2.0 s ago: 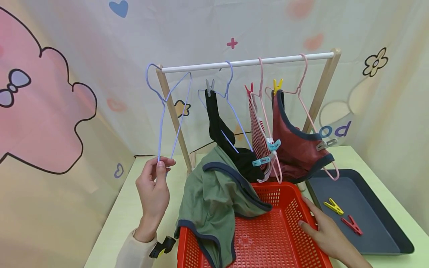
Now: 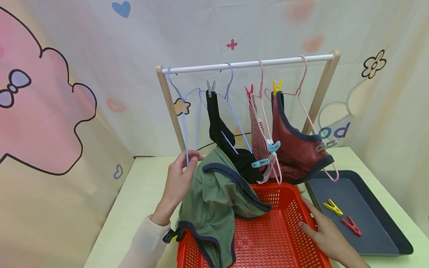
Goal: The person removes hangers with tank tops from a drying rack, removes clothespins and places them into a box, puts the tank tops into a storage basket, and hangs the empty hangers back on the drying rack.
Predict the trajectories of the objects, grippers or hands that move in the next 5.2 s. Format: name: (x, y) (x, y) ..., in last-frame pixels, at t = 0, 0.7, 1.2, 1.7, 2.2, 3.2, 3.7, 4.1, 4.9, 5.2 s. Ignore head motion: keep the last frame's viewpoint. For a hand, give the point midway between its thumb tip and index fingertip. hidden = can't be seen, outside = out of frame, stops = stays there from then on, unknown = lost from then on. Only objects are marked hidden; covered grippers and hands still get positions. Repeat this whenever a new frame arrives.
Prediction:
light blue hanger: (191, 121) (184, 122) (181, 125) stops
green tank top: (214, 203) (214, 203) (214, 203) (214, 203) (214, 203) (214, 203) (214, 203) (214, 203) (214, 203) (204, 204)
left hand: (201, 154) (195, 158) (181, 167) (180, 184) (182, 214) (193, 227) stops
right hand: (295, 206) (296, 206) (295, 206) (295, 206) (295, 206) (297, 205) (269, 211) (238, 213) (202, 187) (201, 179)

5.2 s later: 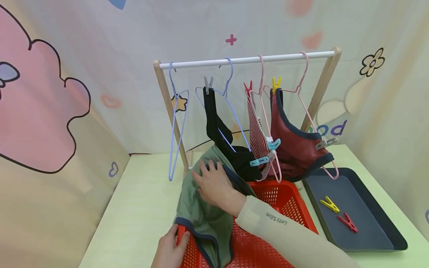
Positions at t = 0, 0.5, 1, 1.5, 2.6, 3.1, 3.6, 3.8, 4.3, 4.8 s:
green tank top: (203, 203) (203, 205) (205, 202) (211, 194) (216, 187) (226, 172) (237, 184) (229, 197) (218, 205) (222, 219)
right hand: (199, 177) (204, 183) (211, 177) (224, 173) (229, 148) (248, 127) (256, 147) (242, 180) (238, 229) (202, 181)

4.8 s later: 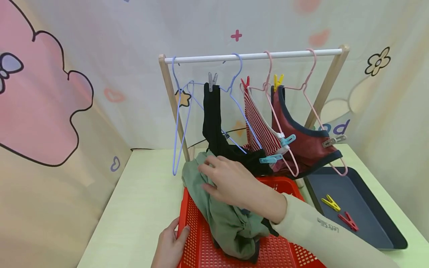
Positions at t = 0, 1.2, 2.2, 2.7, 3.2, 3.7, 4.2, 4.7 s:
green tank top: (225, 214) (223, 215) (238, 205) (233, 225) (237, 234) (238, 243) (239, 237) (247, 230)
right hand: (204, 177) (203, 167) (251, 175) (243, 224) (227, 203) (225, 221) (235, 214) (272, 204)

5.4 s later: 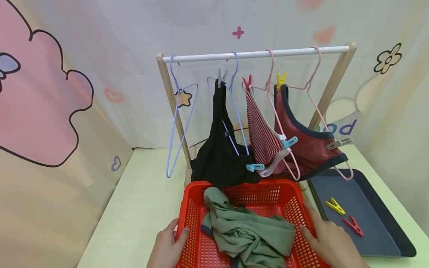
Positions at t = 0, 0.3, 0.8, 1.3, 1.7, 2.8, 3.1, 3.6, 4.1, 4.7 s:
light blue hanger: (231, 117) (231, 117) (231, 117) (231, 117) (231, 117) (227, 116) (223, 115) (214, 112) (205, 112) (204, 107)
black tank top: (221, 154) (221, 154) (221, 154) (221, 154) (221, 154) (217, 141) (216, 137) (226, 147) (223, 147) (223, 145)
gray clothespin: (221, 77) (221, 77) (221, 77) (221, 77) (221, 77) (221, 77) (217, 77) (212, 76) (209, 77) (213, 71)
turquoise clothespin: (255, 167) (255, 167) (255, 167) (255, 167) (255, 167) (248, 159) (237, 155) (216, 147) (200, 145) (194, 145)
left hand: (191, 217) (192, 216) (184, 208) (222, 189) (235, 169) (246, 153) (239, 150) (222, 143) (209, 144) (205, 145)

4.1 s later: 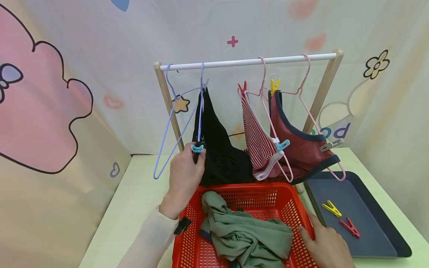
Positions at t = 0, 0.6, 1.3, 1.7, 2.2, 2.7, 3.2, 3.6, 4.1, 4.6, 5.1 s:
light blue hanger: (202, 118) (201, 113) (201, 126) (200, 134) (191, 147) (205, 169) (193, 177) (198, 189) (219, 195) (244, 203) (242, 198)
black tank top: (219, 151) (219, 149) (215, 153) (213, 153) (210, 160) (212, 172) (204, 176) (204, 179) (210, 185) (219, 188) (220, 187)
gray clothespin: (204, 84) (208, 78) (208, 88) (210, 97) (205, 112) (234, 145) (220, 155) (228, 170) (251, 180) (275, 193) (272, 189)
turquoise clothespin: (197, 149) (191, 149) (172, 179) (162, 191) (150, 206) (143, 213) (125, 210) (128, 211) (148, 207) (175, 205) (180, 206)
left hand: (206, 148) (202, 149) (187, 173) (181, 182) (172, 196) (168, 204) (150, 203) (152, 207) (169, 207) (191, 207) (196, 209)

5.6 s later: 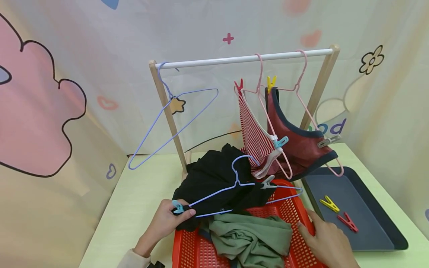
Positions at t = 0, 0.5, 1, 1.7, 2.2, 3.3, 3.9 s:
gray clothespin: (268, 183) (268, 183) (269, 184) (271, 189) (272, 189) (294, 182) (334, 192)
right hand: (298, 213) (290, 191) (274, 183) (270, 187) (275, 186) (293, 181) (326, 188)

